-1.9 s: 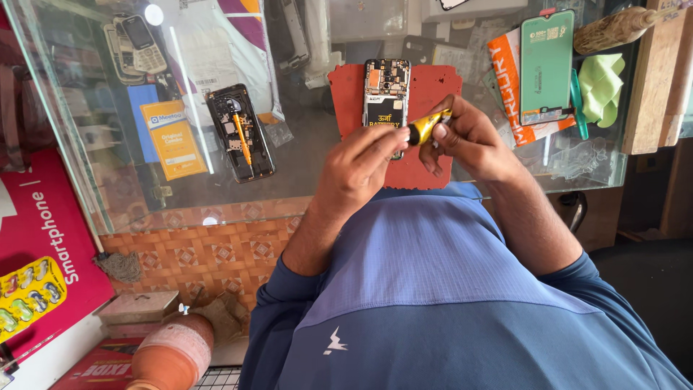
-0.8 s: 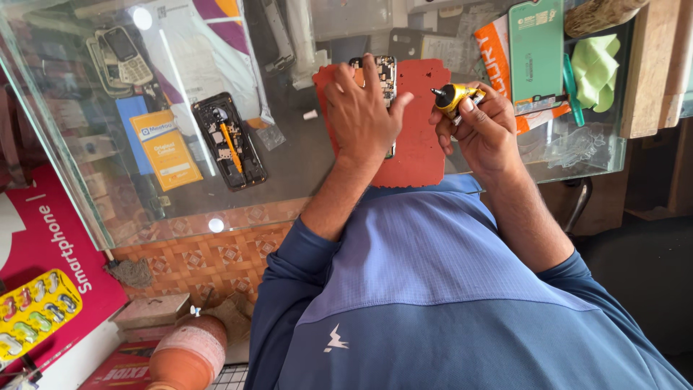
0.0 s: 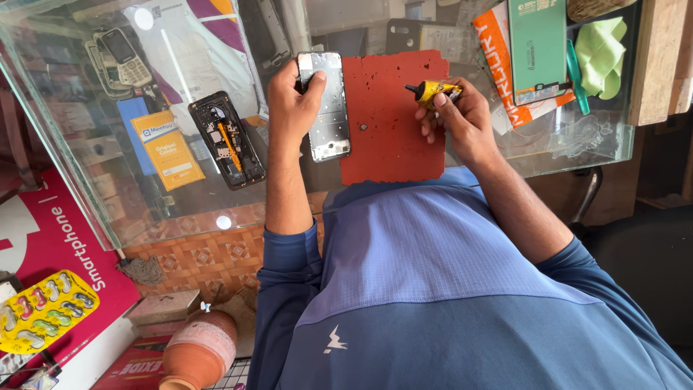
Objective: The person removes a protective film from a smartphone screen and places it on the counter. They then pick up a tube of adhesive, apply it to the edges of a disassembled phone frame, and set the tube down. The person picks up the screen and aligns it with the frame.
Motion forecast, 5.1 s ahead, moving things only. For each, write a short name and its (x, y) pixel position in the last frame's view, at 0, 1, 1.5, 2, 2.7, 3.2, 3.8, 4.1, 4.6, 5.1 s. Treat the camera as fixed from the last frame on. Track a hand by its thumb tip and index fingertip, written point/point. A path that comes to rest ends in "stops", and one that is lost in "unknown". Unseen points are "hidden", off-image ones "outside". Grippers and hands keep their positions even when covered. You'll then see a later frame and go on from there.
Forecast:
yellow adhesive tube: (435, 92) (398, 72) (432, 55) (401, 73) (441, 45) (403, 75) stops
disassembled phone frame: (325, 106) (367, 115) (365, 112) (372, 114) (366, 113) (372, 118) stops
left hand: (321, 71)/(321, 66) (362, 82)/(361, 67) (364, 88)/(362, 64) (367, 83)/(367, 66) (364, 89)/(363, 66) (366, 86)/(366, 78) stops
right hand: (439, 96)/(432, 95) (397, 80)/(402, 59) (430, 59)/(427, 49) (401, 83)/(406, 60) (439, 50)/(436, 42) (403, 81)/(407, 62) stops

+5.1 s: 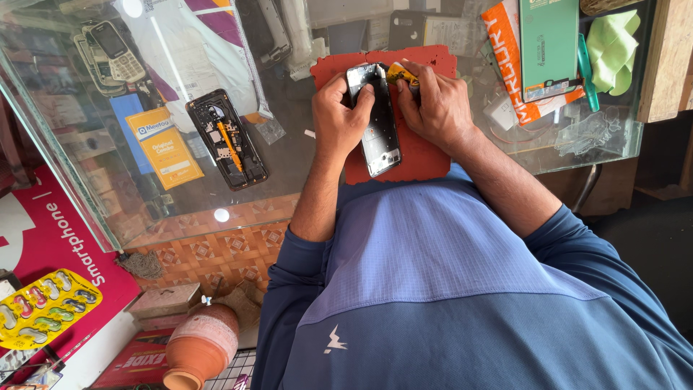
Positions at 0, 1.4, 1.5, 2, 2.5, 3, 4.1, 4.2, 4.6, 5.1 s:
yellow adhesive tube: (401, 74) (407, 77) (416, 73) (409, 69) (405, 68) (405, 70) (405, 75) (405, 76) (406, 79) (407, 84)
left hand: (368, 86)/(369, 78) (368, 86)/(367, 79) (366, 84)/(366, 73) (362, 80)/(361, 53) stops
right hand: (402, 83)/(406, 63) (409, 82)/(414, 67) (415, 78)/(420, 63) (410, 78)/(415, 60) (407, 78)/(413, 59) (406, 78)/(411, 61) (407, 85)/(413, 67) (406, 85)/(413, 68) (408, 88)/(413, 71) (409, 94)/(414, 76)

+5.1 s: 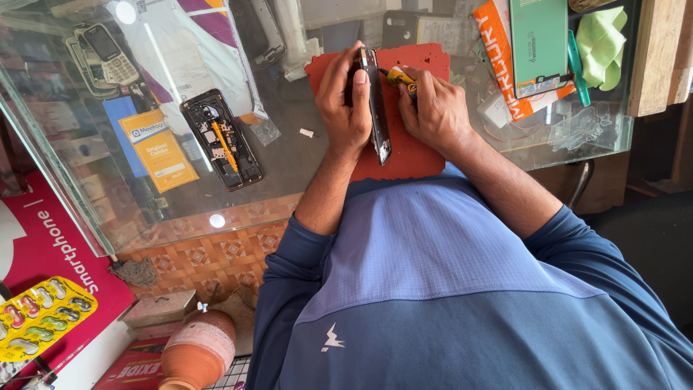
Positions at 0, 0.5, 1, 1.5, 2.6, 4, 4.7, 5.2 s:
yellow adhesive tube: (401, 78) (401, 84) (403, 90) (404, 97) (407, 110) (410, 124) (411, 132) (412, 137)
right hand: (403, 88)/(407, 70) (403, 92)/(408, 77) (404, 99)/(408, 82) (406, 103)/(409, 89) (410, 119)/(411, 100) (413, 130)/(415, 115) (413, 138)/(414, 122) (415, 143)/(413, 127)

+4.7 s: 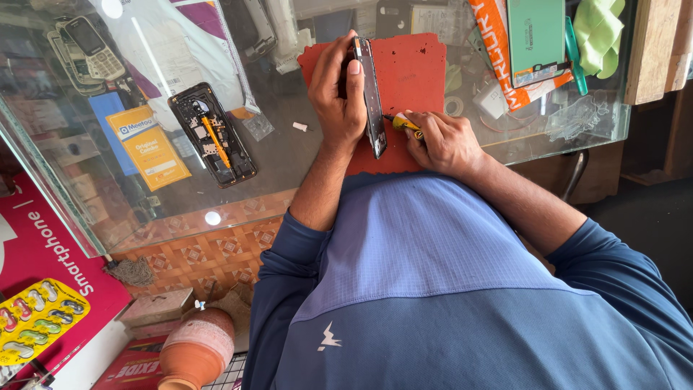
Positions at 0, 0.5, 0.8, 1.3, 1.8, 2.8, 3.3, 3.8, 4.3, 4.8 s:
yellow adhesive tube: (407, 126) (408, 131) (409, 133) (410, 138) (411, 142) (418, 151) (442, 103) (436, 92) (411, 68) (408, 68)
disassembled phone frame: (370, 97) (370, 97) (371, 97) (371, 95) (370, 95) (370, 96) (359, 92) (344, 86) stops
left hand: (353, 62)/(351, 35) (353, 63)/(351, 35) (353, 62)/(352, 35) (353, 61)/(352, 34) (353, 61)/(352, 33) (353, 61)/(350, 33) (345, 74)/(338, 94) (353, 95)/(331, 84) (359, 93)/(341, 82) (360, 94)/(340, 81)
right hand: (409, 132)/(410, 116) (411, 137)/(409, 120) (412, 140)/(412, 122) (414, 143)/(411, 126) (418, 149)/(412, 130) (420, 154)/(418, 137) (442, 109)/(439, 96) (434, 97)/(436, 81) (410, 74)/(414, 56) (407, 76)/(412, 57)

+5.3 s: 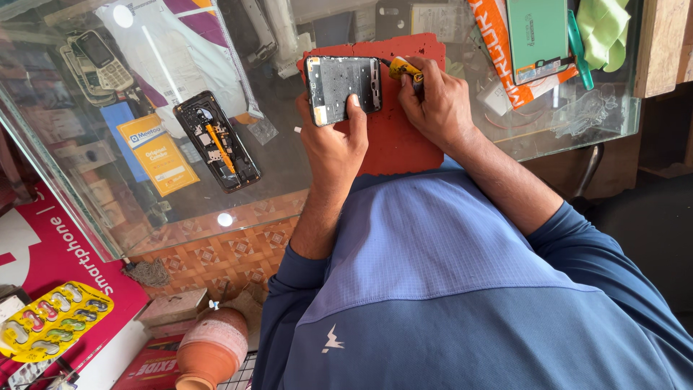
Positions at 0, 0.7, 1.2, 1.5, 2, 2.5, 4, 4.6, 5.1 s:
yellow adhesive tube: (405, 69) (403, 72) (403, 75) (403, 77) (403, 81) (403, 87) (404, 105) (405, 110) (404, 113)
right hand: (406, 77)/(411, 61) (404, 80)/(409, 64) (403, 83)/(409, 69) (402, 85)/(409, 70) (403, 89)/(408, 75) (403, 94)/(408, 81) (405, 111)/(407, 95) (406, 117)/(408, 101) (407, 121)/(409, 107)

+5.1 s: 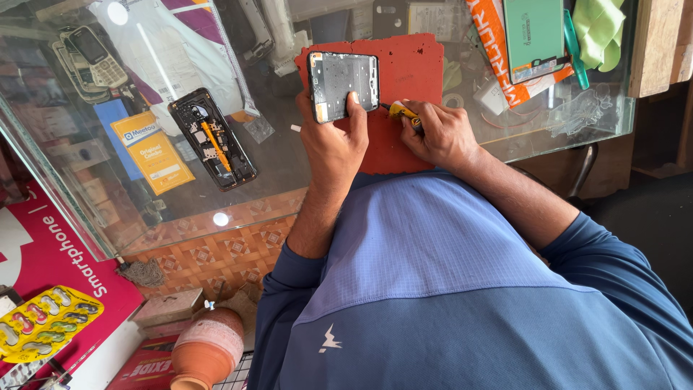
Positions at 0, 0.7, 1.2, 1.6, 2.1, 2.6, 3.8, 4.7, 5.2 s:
yellow adhesive tube: (404, 113) (417, 116) (404, 126) (401, 127) (399, 123) (400, 117) (517, 56) (451, 88) (437, 88)
disassembled phone frame: (343, 86) (334, 82) (327, 79) (327, 79) (331, 79) (328, 78) (340, 99) (372, 74) (374, 78)
left hand: (355, 96)/(338, 85) (343, 94)/(322, 82) (334, 89)/(321, 80) (336, 90)/(317, 78) (338, 91)/(321, 83) (334, 89)/(318, 80) (299, 103)/(298, 88) (378, 131)/(346, 100) (342, 103)/(361, 89)
right hand: (407, 120)/(408, 106) (418, 120)/(416, 105) (411, 131)/(403, 117) (407, 132)/(396, 114) (406, 128)/(397, 111) (406, 123)/(401, 110) (530, 54)/(511, 49) (460, 84)/(451, 82) (444, 82)/(436, 81)

